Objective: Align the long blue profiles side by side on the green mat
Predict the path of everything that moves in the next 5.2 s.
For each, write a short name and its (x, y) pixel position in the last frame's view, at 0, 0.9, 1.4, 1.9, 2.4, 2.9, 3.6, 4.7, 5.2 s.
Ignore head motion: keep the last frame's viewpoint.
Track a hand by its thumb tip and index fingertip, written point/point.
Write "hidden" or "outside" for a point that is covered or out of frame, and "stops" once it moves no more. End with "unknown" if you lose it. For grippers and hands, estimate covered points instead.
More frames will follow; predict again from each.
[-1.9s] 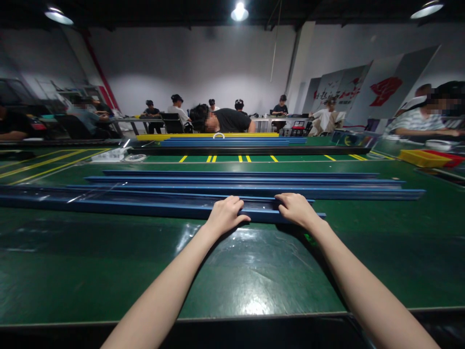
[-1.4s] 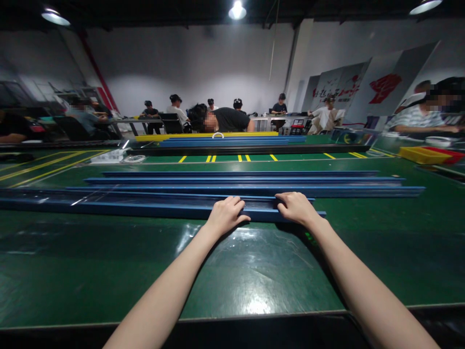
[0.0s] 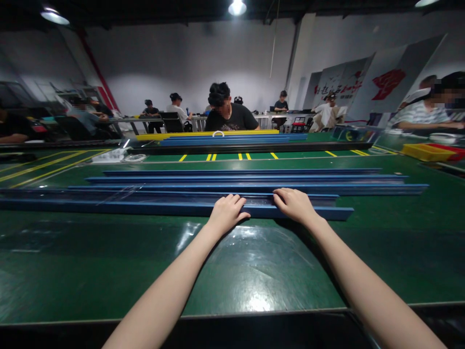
right hand: (274, 195)/(273, 196) (280, 200)/(273, 194) (281, 200)/(273, 195) (280, 200)/(273, 195) (280, 200)/(273, 194) (280, 200)/(273, 194) (279, 200)/(273, 195) (266, 199)/(262, 195) (265, 199)/(263, 197)

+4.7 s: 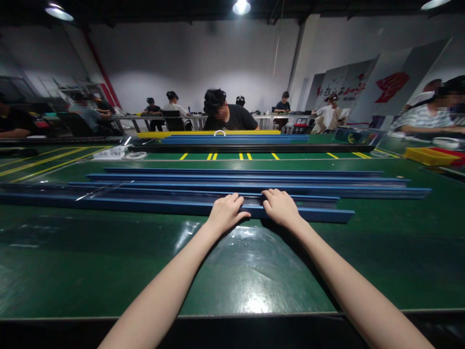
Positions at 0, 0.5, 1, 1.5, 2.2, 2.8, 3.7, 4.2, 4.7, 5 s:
long blue channel profile: (165, 205) (165, 203) (166, 204) (167, 204) (181, 204) (185, 205) (194, 205) stops
right hand: (266, 200)/(262, 196) (265, 200)/(263, 197) (265, 200)/(263, 197) (265, 200)/(262, 197) (288, 200)/(282, 196) (273, 196)/(275, 196) (282, 198)/(280, 197) stops

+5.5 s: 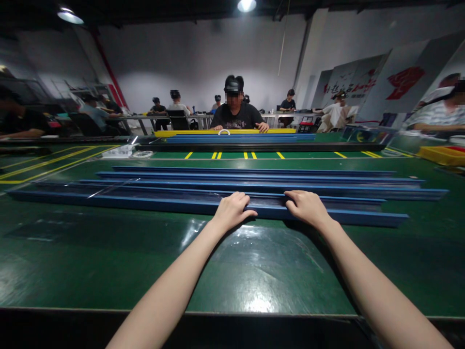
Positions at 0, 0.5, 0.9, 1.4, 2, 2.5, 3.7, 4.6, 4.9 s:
long blue channel profile: (200, 205) (198, 204) (199, 205) (200, 205) (215, 206) (216, 206) (229, 206) stops
right hand: (289, 200)/(284, 197) (286, 199)/(284, 197) (281, 194)/(281, 191) (271, 196)/(272, 199) (293, 193)/(295, 201) (281, 192)/(282, 195) (290, 195)/(288, 195) stops

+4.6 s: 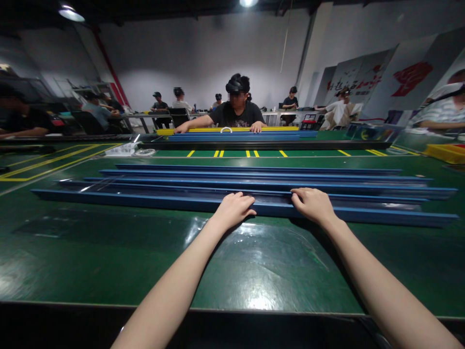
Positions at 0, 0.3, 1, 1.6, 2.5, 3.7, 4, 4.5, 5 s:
long blue channel profile: (232, 205) (232, 205) (232, 205) (232, 205) (232, 205) (242, 205) (256, 206) stops
right hand: (294, 194)/(290, 194) (294, 194)/(290, 194) (294, 196)/(291, 193) (297, 198)/(290, 192) (298, 198)/(290, 193) (286, 195)/(283, 193) (300, 195)/(296, 193) (284, 194)/(284, 192) (287, 195)/(284, 192)

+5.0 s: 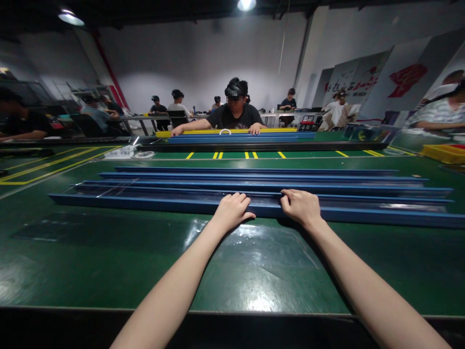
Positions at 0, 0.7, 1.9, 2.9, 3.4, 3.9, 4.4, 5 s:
long blue channel profile: (254, 207) (263, 208) (264, 208) (265, 208) (267, 208) (267, 208) (268, 208) (290, 209)
right hand: (285, 196)/(282, 194) (293, 197)/(289, 194) (293, 197)/(289, 194) (295, 199)/(289, 193) (282, 193)/(283, 190) (272, 198)/(270, 194) (275, 198)/(270, 193) (301, 199)/(294, 192)

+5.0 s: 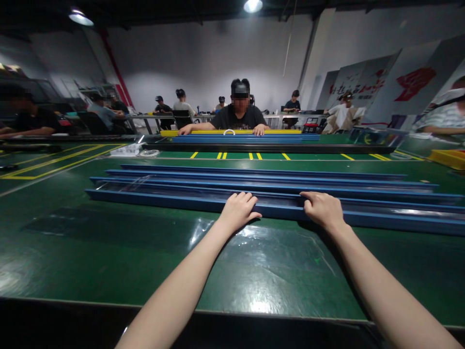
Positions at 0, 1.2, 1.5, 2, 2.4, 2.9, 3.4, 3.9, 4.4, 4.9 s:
long blue channel profile: (296, 210) (296, 210) (297, 210) (305, 210) stops
right hand: (307, 201)/(300, 194) (282, 197)/(280, 196) (284, 197)/(281, 195) (294, 199)/(290, 195) stops

